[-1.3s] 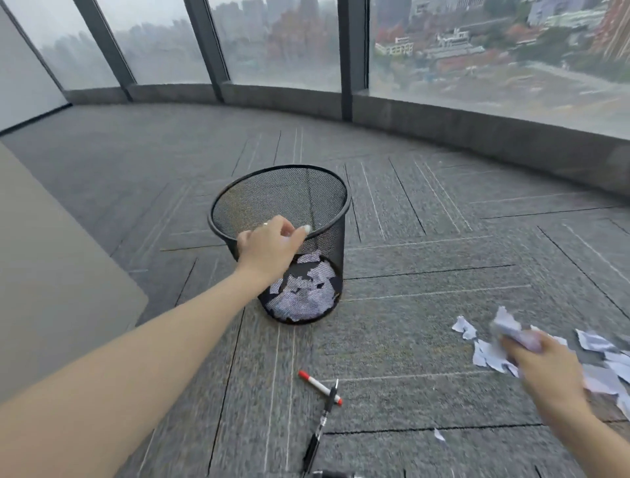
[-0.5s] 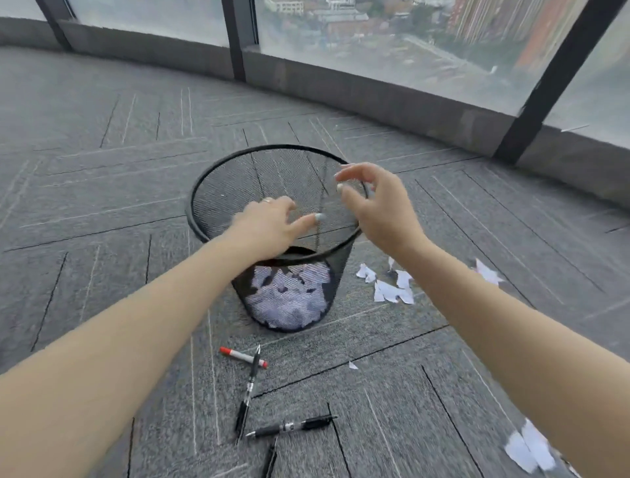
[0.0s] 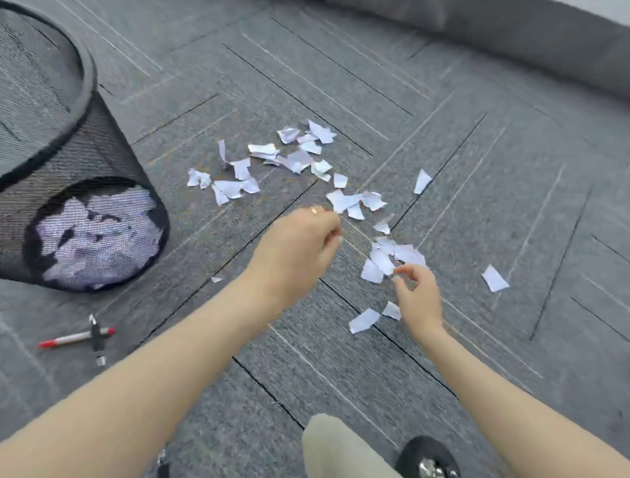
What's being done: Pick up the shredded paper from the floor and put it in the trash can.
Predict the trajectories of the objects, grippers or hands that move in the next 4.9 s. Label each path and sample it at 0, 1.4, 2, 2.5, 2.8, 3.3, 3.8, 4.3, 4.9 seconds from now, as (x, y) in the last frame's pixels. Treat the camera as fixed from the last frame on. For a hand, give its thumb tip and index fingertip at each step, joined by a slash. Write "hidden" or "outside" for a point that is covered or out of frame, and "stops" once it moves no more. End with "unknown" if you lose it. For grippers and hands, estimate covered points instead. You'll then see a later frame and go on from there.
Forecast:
bunch of white paper scraps: (364, 320) (389, 266) (379, 275) (375, 290) (378, 307) (383, 302) (391, 264) (387, 253) (393, 256)
bunch of white paper scraps: hidden (434, 303) (431, 307) (417, 306) (394, 313) (398, 311) (405, 255) (474, 266) (491, 278)
left hand: (336, 230)/(334, 234) (388, 271)/(383, 279) (376, 265)/(370, 250) (369, 275)/(368, 280) (369, 298)/(370, 299) (378, 290)/(375, 294) (377, 262)/(380, 258) (383, 262)/(375, 240) (377, 261)/(377, 240)
right hand: (395, 279)/(392, 273) (428, 304)/(431, 301) (429, 301)/(431, 302) (415, 302)/(416, 305) (393, 321)/(396, 321) (395, 306)/(400, 309) (403, 252)/(403, 254) (473, 264)/(476, 256) (488, 277)/(492, 282)

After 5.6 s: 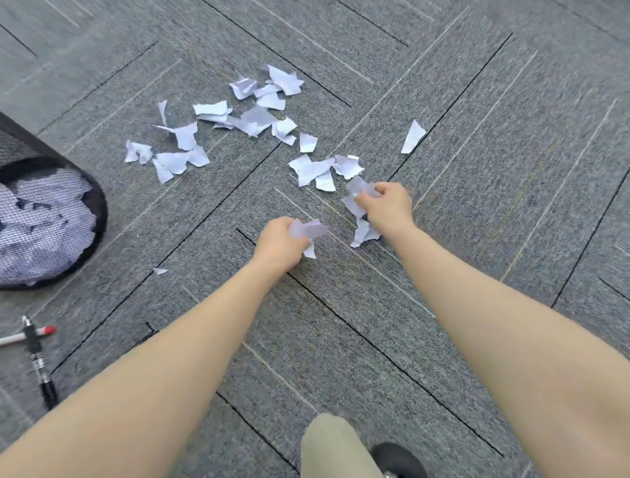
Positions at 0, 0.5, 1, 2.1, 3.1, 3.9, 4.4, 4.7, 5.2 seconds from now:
bunch of white paper scraps: (308, 233) (249, 247) (175, 267) (89, 294) outside hidden hidden hidden hidden
bunch of white paper scraps: (359, 195) (369, 216) (363, 238) (221, 237) (148, 285) outside hidden hidden hidden
left hand: (305, 235)/(306, 237) (249, 252)/(243, 256) (177, 270)/(171, 274) (101, 299)/(92, 294) outside outside outside outside (233, 140)/(241, 148)
right hand: (357, 193)/(362, 206) (363, 211)/(382, 197) (352, 238)/(366, 230) (215, 238)/(223, 220) (162, 276)/(146, 269) outside outside (348, 173)/(344, 179) (343, 158)/(344, 144)

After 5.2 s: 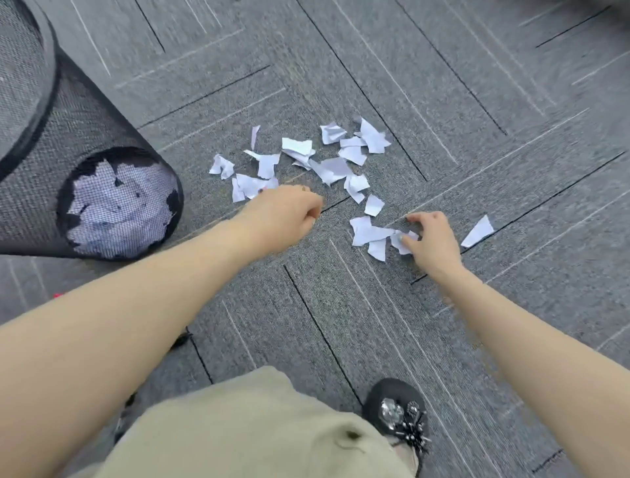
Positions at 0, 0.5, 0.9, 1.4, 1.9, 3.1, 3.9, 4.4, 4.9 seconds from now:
bunch of white paper scraps: (404, 241) (406, 245) (406, 242) (382, 251) (383, 236) (354, 184) (349, 180) (318, 171) (317, 176)
bunch of white paper scraps: (370, 236) (370, 236) (378, 244) (311, 204) (250, 188) (253, 186) (252, 193) (270, 183) (285, 187)
left hand: (311, 209)/(315, 213) (312, 222)/(315, 219) (361, 232)/(360, 221) (297, 198)/(302, 196) (245, 199)/(236, 183) (256, 191)/(236, 174) (243, 197)/(242, 199) (266, 186)/(264, 190) (271, 189)/(275, 196)
right hand: (402, 233)/(407, 218) (402, 252)/(401, 236) (398, 242)/(404, 242) (379, 251)/(385, 240) (376, 237)/(379, 254) (347, 186)/(356, 181) (349, 189)/(352, 181) (309, 173)/(316, 175) (316, 179)/(325, 182)

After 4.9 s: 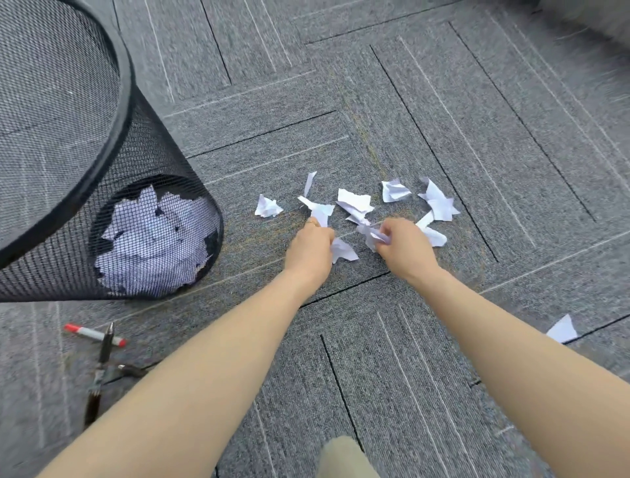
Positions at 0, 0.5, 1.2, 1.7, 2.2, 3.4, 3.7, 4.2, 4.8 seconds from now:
bunch of white paper scraps: (373, 235) (321, 150) hidden hidden hidden hidden hidden hidden hidden
bunch of white paper scraps: (338, 244) (257, 129) hidden hidden hidden hidden hidden hidden hidden
bunch of white paper scraps: (354, 204) (354, 204) (354, 204) (354, 204) (351, 205) (353, 201) (353, 200) (393, 188) (432, 195)
bunch of white paper scraps: (268, 207) hidden hidden hidden (270, 206) (327, 232) (334, 233) (342, 237) (300, 216)
left hand: (320, 242)/(326, 253) (260, 141)/(264, 137) outside (265, 171)/(282, 171) (259, 202)/(245, 193) (321, 224)/(326, 205) (343, 234)/(316, 215) (326, 235)/(329, 235) (281, 211)/(286, 216)
right hand: (371, 238)/(382, 244) (300, 160)/(311, 167) outside/(5, 132) (337, 181)/(333, 179) (350, 215)/(353, 198) (368, 202)/(361, 204) (368, 201)/(361, 201) (400, 195)/(406, 210) (434, 206)/(443, 190)

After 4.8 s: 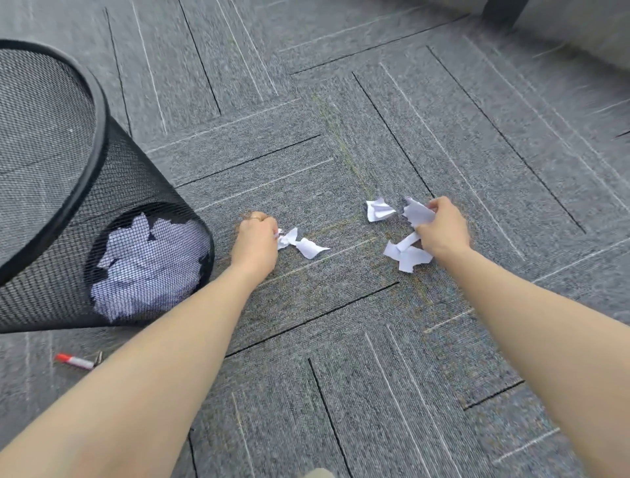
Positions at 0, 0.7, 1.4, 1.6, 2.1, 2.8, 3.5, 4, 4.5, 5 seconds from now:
bunch of white paper scraps: (418, 212) (394, 214) hidden hidden hidden hidden hidden hidden hidden hidden
bunch of white paper scraps: (286, 239) (273, 258) (273, 258) (273, 258) (275, 259) (279, 231) (288, 201) (288, 201) (284, 199) (295, 241)
bunch of white paper scraps: (311, 248) (311, 248) (311, 248) (311, 248) (307, 247) (305, 241) (308, 243) (309, 249) (311, 250) (375, 209)
left hand: (267, 235)/(273, 239) (268, 231)/(272, 224) outside outside (263, 253)/(262, 244) (273, 228)/(282, 239) (279, 199)/(277, 205) (274, 199)/(277, 193) (282, 199)/(279, 202) (289, 243)/(290, 235)
right hand: (419, 223)/(428, 208) (383, 226)/(383, 234) outside (241, 142)/(241, 139) (310, 245)/(320, 236) (309, 239)/(312, 240) (310, 247)/(301, 248) (306, 245)/(305, 235) (302, 246)/(302, 247) (367, 204)/(368, 204)

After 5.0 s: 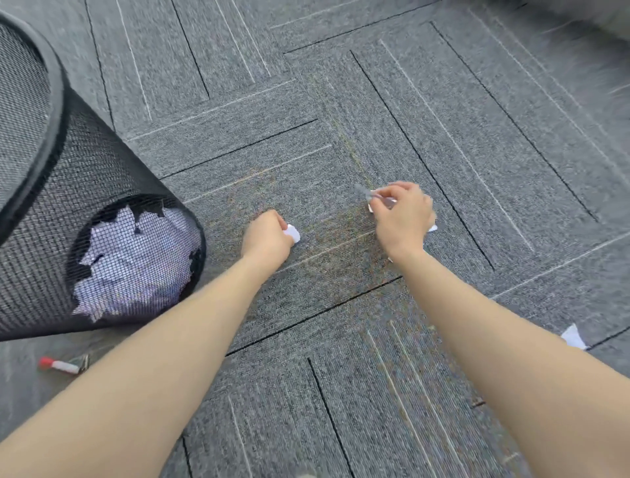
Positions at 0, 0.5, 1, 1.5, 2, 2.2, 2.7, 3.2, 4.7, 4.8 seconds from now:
bunch of white paper scraps: (292, 234) (346, 240) (406, 246) (408, 243) (377, 257) (342, 245) (335, 250) (113, 68) hidden hidden
bunch of white paper scraps: (377, 198) (408, 188) (416, 213) (415, 215) (412, 223) (419, 222) (409, 234) (410, 241) hidden hidden
left hand: (286, 236)/(286, 228) (347, 239)/(347, 237) (398, 247)/(394, 232) (396, 243)/(401, 242) (368, 259)/(366, 260) (332, 248)/(328, 251) (325, 250)/(309, 254) (89, 74)/(53, 65) (378, 370)/(380, 355) (357, 366)/(363, 346)
right hand: (369, 194)/(370, 194) (410, 185)/(407, 176) (418, 211)/(412, 200) (416, 218)/(412, 218) (418, 216)/(414, 214) (428, 213)/(425, 213) (415, 233)/(412, 237) (414, 236)/(416, 251) (561, 351)/(592, 356) (563, 345)/(582, 354)

